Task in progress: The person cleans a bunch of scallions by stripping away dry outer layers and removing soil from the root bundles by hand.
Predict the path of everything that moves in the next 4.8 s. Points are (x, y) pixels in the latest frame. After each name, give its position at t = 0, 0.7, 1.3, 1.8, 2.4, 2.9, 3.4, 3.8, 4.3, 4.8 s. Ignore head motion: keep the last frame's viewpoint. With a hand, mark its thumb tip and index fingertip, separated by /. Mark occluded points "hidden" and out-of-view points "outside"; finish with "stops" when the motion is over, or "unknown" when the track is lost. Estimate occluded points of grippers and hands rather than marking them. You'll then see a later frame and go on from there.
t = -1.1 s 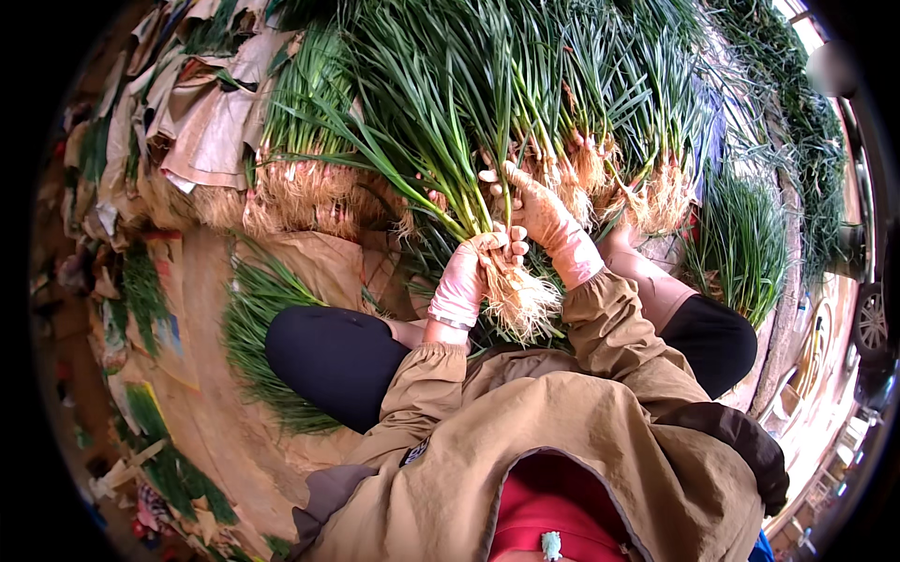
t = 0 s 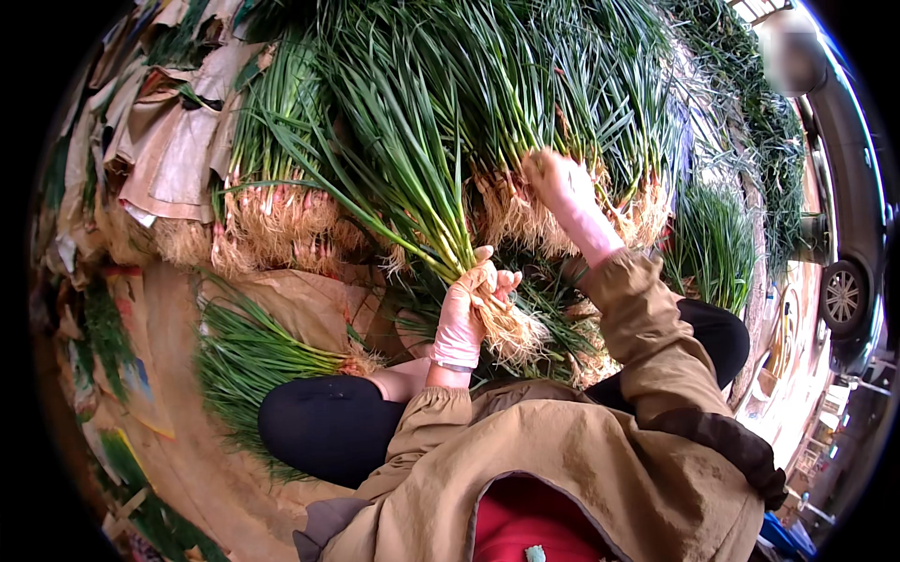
bunch of scallions: (439, 232) (461, 235) (442, 228) (445, 228) (467, 235) (455, 238) (424, 235) (433, 232) stops
single scallion: (532, 126) (514, 189) hidden hidden hidden hidden hidden hidden hidden hidden
single scallion: hidden hidden hidden (538, 114) (500, 184) hidden hidden hidden hidden hidden
single scallion: hidden hidden hidden hidden hidden hidden (469, 165) (486, 188) (495, 192) hidden
left hand: (480, 266)/(486, 249) (504, 268)/(507, 267) (491, 269)/(489, 258) (490, 265)/(490, 254) (504, 277)/(528, 267) (489, 276)/(497, 277) (470, 267)/(475, 263) (478, 264)/(481, 259) (482, 265)/(486, 261) (471, 272)/(484, 273)
right hand: (524, 163)/(534, 163) (538, 212)/(537, 228) (738, 229)/(744, 226) (549, 154)/(560, 157) (507, 195)/(489, 207) (486, 214)/(475, 221) (481, 204)/(497, 201) (485, 223)/(475, 232) (531, 265)/(536, 267) (466, 212)/(462, 219)

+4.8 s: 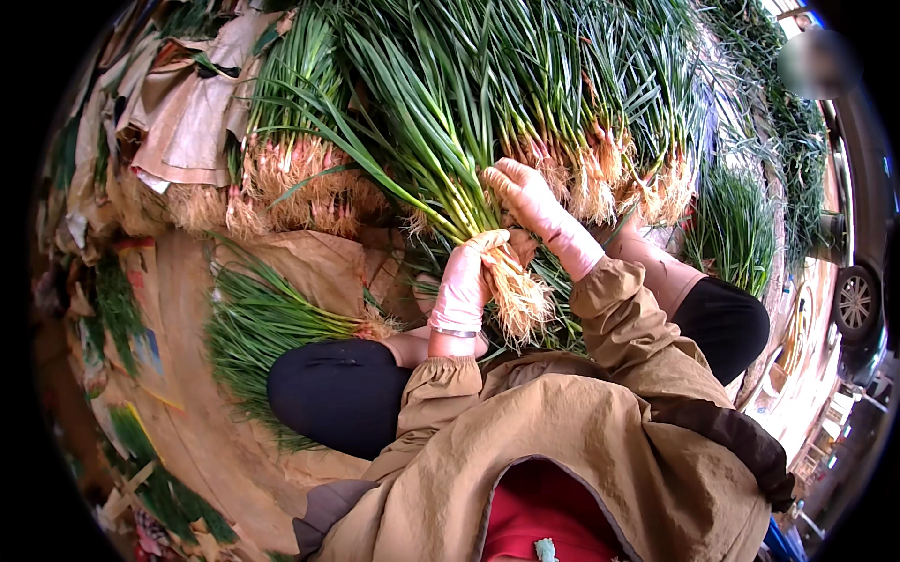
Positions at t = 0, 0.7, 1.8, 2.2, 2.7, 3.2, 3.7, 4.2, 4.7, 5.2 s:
bunch of scallions: (457, 197) (430, 179) (459, 197) (462, 200) (462, 196) (452, 190) (457, 194) (475, 194) (473, 194) (430, 190)
left hand: (491, 234)/(505, 236) (479, 226)/(485, 204) (506, 235)/(504, 234) (502, 228)/(512, 231) (500, 231)/(508, 218) (497, 226)/(503, 218) (500, 224)/(512, 223) (513, 228)/(529, 230) (512, 231)/(525, 231) (479, 226)/(484, 221)
right hand: (488, 174)/(483, 181) (528, 232)/(529, 230) (492, 182)/(497, 179) (495, 175)/(491, 183) (546, 248)/(552, 247) (514, 185)/(507, 179) (519, 183)/(525, 183) (549, 171)/(522, 180) (496, 174)/(499, 162) (554, 273)/(563, 267)

